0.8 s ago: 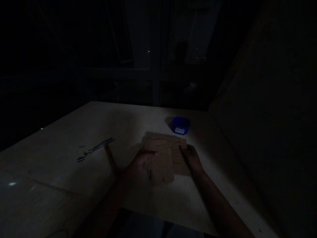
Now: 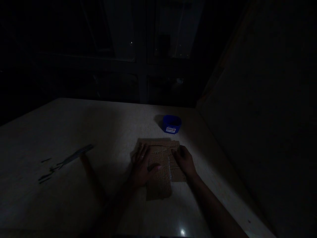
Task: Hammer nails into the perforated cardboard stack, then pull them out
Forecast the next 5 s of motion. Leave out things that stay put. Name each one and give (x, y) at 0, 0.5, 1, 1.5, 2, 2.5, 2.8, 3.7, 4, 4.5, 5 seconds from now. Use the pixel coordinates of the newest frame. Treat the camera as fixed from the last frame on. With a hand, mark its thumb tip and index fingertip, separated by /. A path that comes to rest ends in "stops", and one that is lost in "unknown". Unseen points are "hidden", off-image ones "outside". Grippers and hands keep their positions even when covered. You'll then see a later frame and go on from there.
perforated cardboard stack: (160, 166) (160, 167) (160, 168) (161, 170) (162, 170) (161, 171) stops
wooden-handled hammer: (90, 171) (90, 171) (90, 171) (90, 171) (90, 171) (90, 171) (90, 171) (90, 171) (82, 177) (108, 169) (182, 161)
left hand: (158, 165)/(152, 147) (156, 165)/(154, 150) (155, 165)/(147, 148) (156, 165)/(157, 156) (159, 165)/(161, 159) (159, 171)/(161, 159) (157, 171)/(159, 159) (87, 175)/(78, 176) (88, 166)/(85, 175) (108, 159)/(108, 158) (183, 175)/(183, 160)
right hand: (173, 149)/(174, 147) (174, 150)/(174, 148) (173, 150)/(174, 148) (173, 150)/(173, 147) (168, 159)/(165, 154) (166, 160)/(164, 152) (172, 159)/(171, 149) (176, 158)/(175, 152) (178, 157)/(177, 152) (175, 163)/(171, 158) (185, 164)/(171, 158)

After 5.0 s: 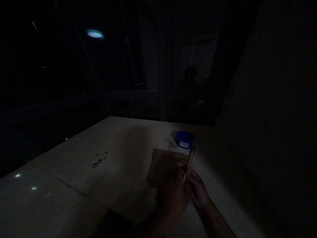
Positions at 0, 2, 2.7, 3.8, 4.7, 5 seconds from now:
wooden-handled hammer: (187, 170) (197, 175) (196, 188) (192, 188) (187, 192) (187, 195)
bunch of dark nails: (99, 160) (105, 159) (104, 169) hidden (106, 165) (106, 165)
small dark nail: hidden hidden hidden (112, 159) (178, 159) (178, 162)
left hand: (188, 184)/(189, 169) (110, 160)/(114, 159) (108, 168)/(106, 162) (110, 160)/(111, 160) (176, 161)/(179, 160) (176, 163)/(179, 162)
right hand: (187, 170)/(177, 165) (190, 179)/(189, 175) (185, 176)/(184, 173) (185, 175)/(184, 171) (179, 174)/(180, 169) (179, 175)/(179, 169)

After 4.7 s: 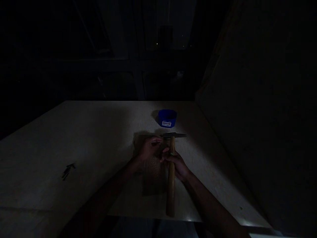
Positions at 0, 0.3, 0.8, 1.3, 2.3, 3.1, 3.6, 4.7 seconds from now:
wooden-handled hammer: (172, 169) (171, 169) (172, 169) (172, 168) (174, 168) (175, 164) (177, 163) (173, 174)
small dark nail: (161, 141) (161, 143) stops
left hand: (159, 143)/(162, 141) (160, 145)/(163, 143) (160, 147)/(164, 146) (161, 147)/(165, 147) (161, 149)/(165, 145) (163, 149)/(165, 144) (162, 149)/(164, 145) (160, 149)/(164, 141)
right hand: (164, 157)/(164, 152) (163, 158)/(164, 152) (164, 158)/(163, 152) (164, 158)/(163, 151) (165, 158)/(166, 152) (168, 157)/(167, 155) (169, 157)/(168, 153) (171, 162)/(169, 164)

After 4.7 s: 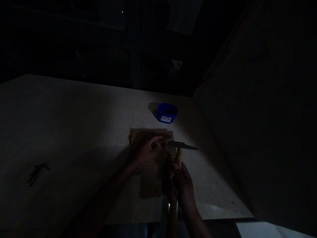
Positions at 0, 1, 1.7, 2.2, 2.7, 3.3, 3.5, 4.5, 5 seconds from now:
wooden-handled hammer: (176, 176) (172, 183) (171, 185) (177, 190) (179, 190) (177, 187) (176, 188) (174, 183) (174, 185)
small dark nail: hidden hidden hidden hidden hidden (60, 169) (107, 154) (161, 143) (162, 144)
left hand: (158, 146)/(163, 138) (162, 146)/(164, 145) (155, 144)/(160, 137) (68, 161)/(67, 152) (28, 187)/(37, 184) (49, 174)/(57, 167) (103, 153)/(105, 149) (159, 143)/(159, 140) (159, 144)/(162, 143)
right hand: (176, 164)/(171, 163) (172, 167)/(168, 167) (172, 168)/(169, 166) (180, 171)/(177, 168) (177, 175)/(177, 173) (176, 172)/(176, 170) (176, 171)/(176, 168) (176, 168)/(173, 166) (175, 168)/(174, 165)

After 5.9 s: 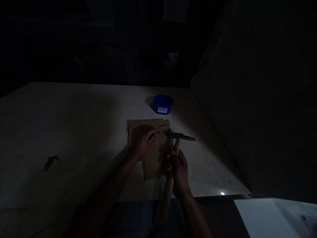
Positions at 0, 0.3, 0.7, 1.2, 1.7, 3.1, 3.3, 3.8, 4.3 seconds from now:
wooden-handled hammer: (173, 167) (181, 155) (178, 151) (179, 152) (177, 149) (174, 151) (173, 151) (182, 147) (185, 148)
left hand: (157, 135)/(159, 131) (156, 136)/(159, 132) (156, 135)/(158, 132) (156, 135)/(159, 132) (155, 135)/(158, 132) (154, 135)/(156, 129) (153, 134)/(156, 128) (159, 140)/(157, 127) (158, 137)/(157, 124)
right hand: (172, 150)/(170, 150) (173, 146)/(170, 139) (169, 145)/(164, 138) (170, 144)/(165, 137) (168, 142)/(164, 136) (162, 140)/(160, 139) (163, 140)/(160, 139) (178, 130)/(175, 129) (180, 130)/(177, 129)

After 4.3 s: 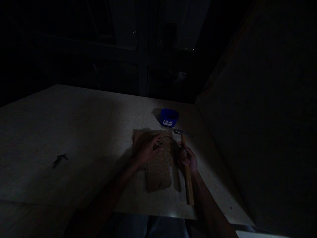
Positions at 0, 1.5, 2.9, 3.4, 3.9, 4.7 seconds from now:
wooden-handled hammer: (187, 164) (178, 168) (183, 171) (183, 173) (180, 172) (178, 170)
small dark nail: hidden hidden hidden (74, 156) (114, 150) (160, 144)
left hand: (161, 149)/(161, 136) (162, 147)/(166, 141) (58, 167)/(56, 167) (69, 158)/(72, 156) unknown
right hand: (183, 145)/(180, 144) (173, 149)/(173, 153) (177, 153)/(178, 160) (177, 152)/(177, 159) (175, 152)/(173, 154) (173, 151)/(172, 153)

